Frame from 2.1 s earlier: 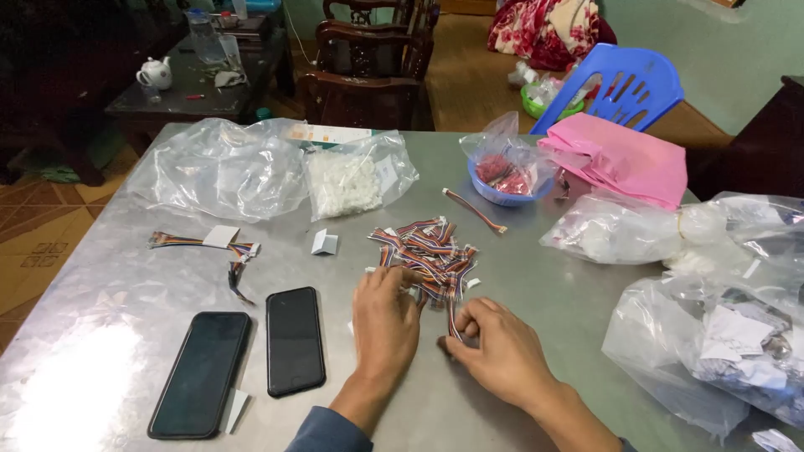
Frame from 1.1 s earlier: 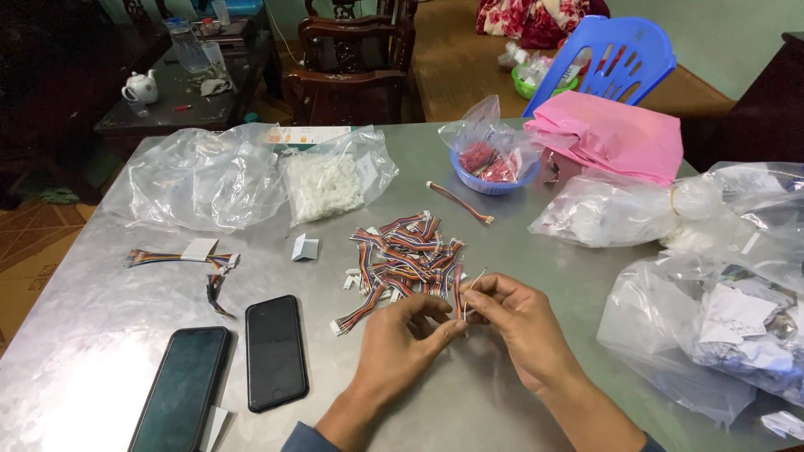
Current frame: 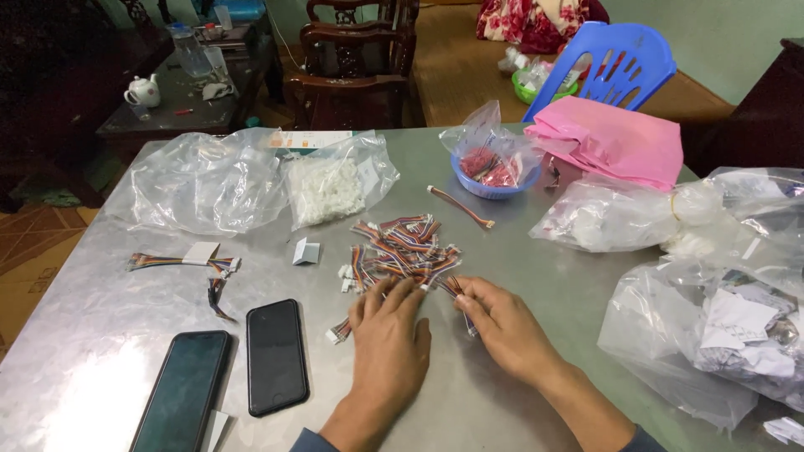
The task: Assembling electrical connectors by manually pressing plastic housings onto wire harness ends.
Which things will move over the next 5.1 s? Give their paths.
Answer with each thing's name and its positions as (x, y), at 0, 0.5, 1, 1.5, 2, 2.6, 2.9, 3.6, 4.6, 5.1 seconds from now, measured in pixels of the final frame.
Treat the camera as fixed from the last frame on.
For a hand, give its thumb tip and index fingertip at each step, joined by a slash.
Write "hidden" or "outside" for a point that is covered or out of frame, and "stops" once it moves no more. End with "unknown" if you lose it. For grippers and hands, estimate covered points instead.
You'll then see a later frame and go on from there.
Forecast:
multicolored ribbon wire harness: (460, 303) (464, 287) (459, 292) (484, 293) (485, 292) (477, 303) (476, 307) (467, 310) stops
small white connector housing: hidden hidden hidden (443, 305) (444, 325) (438, 305) stops
left hand: (419, 322)/(422, 294) (453, 318)/(450, 314) (446, 313)/(450, 326) (444, 331)/(443, 291) (446, 332)/(441, 318) (442, 311)/(444, 300) (432, 303)/(433, 306) (434, 304)/(444, 288) (441, 303)/(441, 309) (438, 310)/(449, 294)
right hand: (459, 298)/(469, 316) (454, 292)/(458, 305) (449, 302)/(456, 319) (480, 275)/(477, 282) (468, 294)/(473, 298) (453, 303)/(457, 309) (454, 309)/(458, 316) (447, 316)/(452, 325) (445, 318)/(454, 321) (454, 315)/(455, 316)

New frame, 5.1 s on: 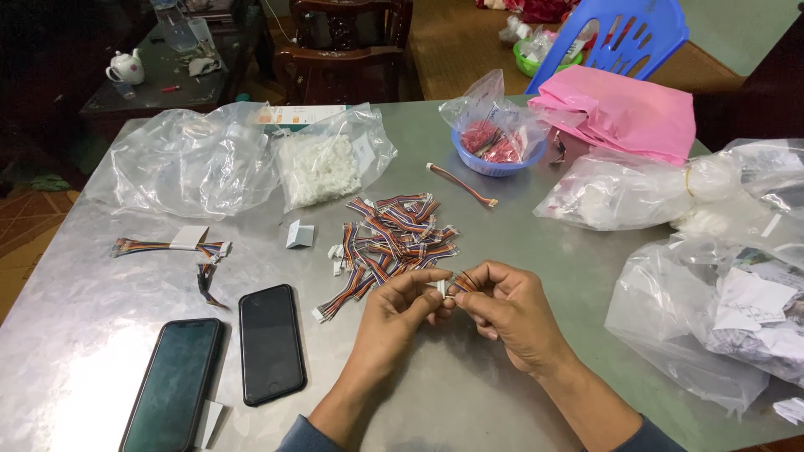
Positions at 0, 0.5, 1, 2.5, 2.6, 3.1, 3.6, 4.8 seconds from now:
left hand: (439, 292)/(451, 275) (438, 293)/(452, 275) (439, 294)/(451, 275) (445, 291)/(450, 292) (441, 294)/(451, 283) (440, 293)/(449, 278) (447, 288)/(448, 289) (443, 295)/(452, 283)

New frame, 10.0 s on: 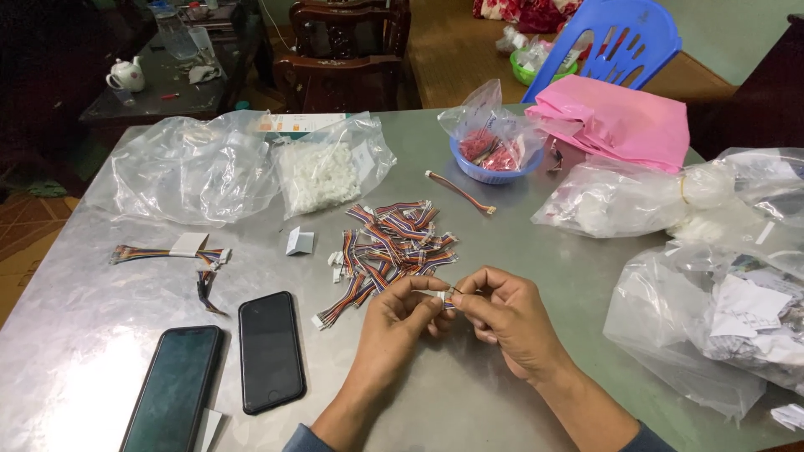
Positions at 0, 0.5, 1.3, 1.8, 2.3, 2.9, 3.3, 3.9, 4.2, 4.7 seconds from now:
multicolored ribbon wire harness: (457, 299) (459, 301) (456, 301) (454, 305) (454, 303) (457, 305) (453, 306) (469, 286) (486, 272) (514, 305)
small white connector housing: (442, 296) (445, 301) (444, 300) (443, 301) (446, 299) (446, 300) (447, 301) (458, 281) (474, 275) (480, 278)
left hand: (439, 299)/(446, 289) (443, 300)/(448, 295) (442, 298)/(449, 294) (443, 299)/(452, 297) (442, 300)/(451, 298) (441, 301)/(450, 297) (442, 301)/(451, 297) (447, 301)/(440, 286) (464, 313)/(436, 329) (427, 328)/(421, 296)
right hand: (452, 297)/(465, 306) (459, 304)/(467, 309) (455, 302)/(469, 310) (457, 304)/(468, 311) (451, 304)/(462, 312) (458, 299)/(467, 310) (458, 305)/(465, 312) (467, 283)/(474, 286) (476, 271)/(476, 269) (351, 305)/(334, 276)

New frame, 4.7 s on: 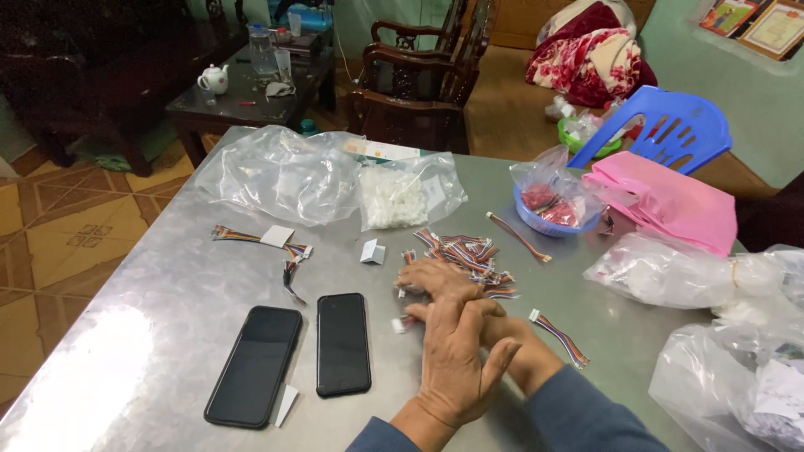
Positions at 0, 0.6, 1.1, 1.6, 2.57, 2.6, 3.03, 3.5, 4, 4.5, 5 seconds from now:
pile of multicolored wire harnesses: (461, 262) (470, 255) (471, 258) (475, 259) (480, 261) (480, 261) (469, 256) (470, 257) (467, 257) (470, 256) (464, 260)
multicolored ribbon wire harness: hidden hidden hidden hidden (540, 277) (540, 277) (555, 292) stops
left hand: (513, 338)/(497, 311) (479, 298)/(478, 293) (471, 300)/(483, 277) (508, 329)/(500, 328) (496, 313)/(500, 315) (496, 314)/(501, 317) (465, 294)/(472, 297) (472, 295)/(477, 288) (485, 307)/(490, 298) (478, 292)/(485, 291) (449, 287)/(458, 277)
right hand: (409, 312)/(399, 283) (444, 319)/(425, 293) (540, 272)/(543, 271) (539, 308)/(532, 298) (511, 325)/(492, 312) (512, 325)/(493, 315) (516, 311)/(493, 288) (505, 319)/(487, 288) (521, 307)/(502, 284) (506, 322)/(500, 285) (501, 321)/(490, 297)

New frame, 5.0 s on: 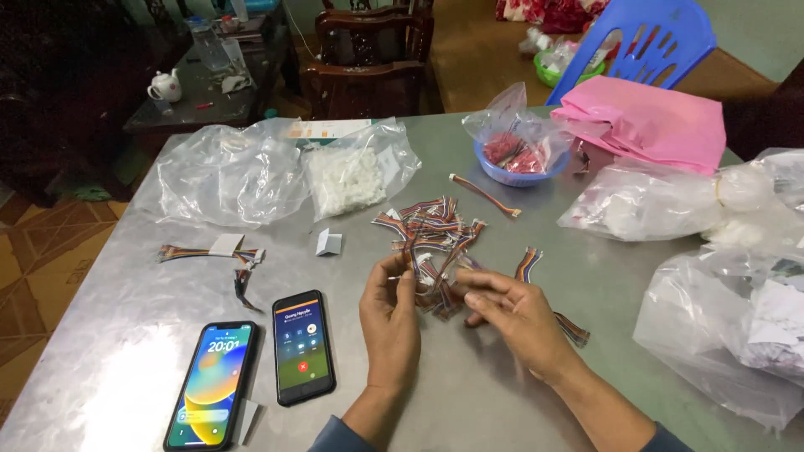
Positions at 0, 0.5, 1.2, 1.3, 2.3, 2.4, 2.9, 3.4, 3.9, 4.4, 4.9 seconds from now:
multicolored ribbon wire harness: hidden (505, 275) (481, 279) (482, 285) (484, 290) (485, 291) (481, 296) (480, 279) (473, 292) stops
small white connector housing: (388, 313) (388, 313) (388, 313) (388, 313) (388, 313) (388, 312) (390, 310) (419, 300) (449, 289) (455, 293) (456, 293)
left hand: (406, 273)/(414, 260) (486, 321)/(466, 304) (473, 302)/(464, 322) (475, 302)/(468, 320) (470, 310)/(473, 324) (442, 294)/(450, 301) (390, 323)/(392, 306) (423, 300)/(420, 302) (444, 286)/(451, 281) (452, 294)/(460, 278) (453, 297)/(463, 282)
right hand: (466, 299)/(454, 276) (478, 287)/(482, 296) (472, 297)/(467, 295) (470, 296)/(480, 308) (475, 284)/(473, 295) (478, 280)/(472, 290) (468, 290)/(475, 297) (471, 292)/(484, 299) (468, 304)/(464, 298) (471, 306)/(472, 311) (465, 306)/(474, 315)

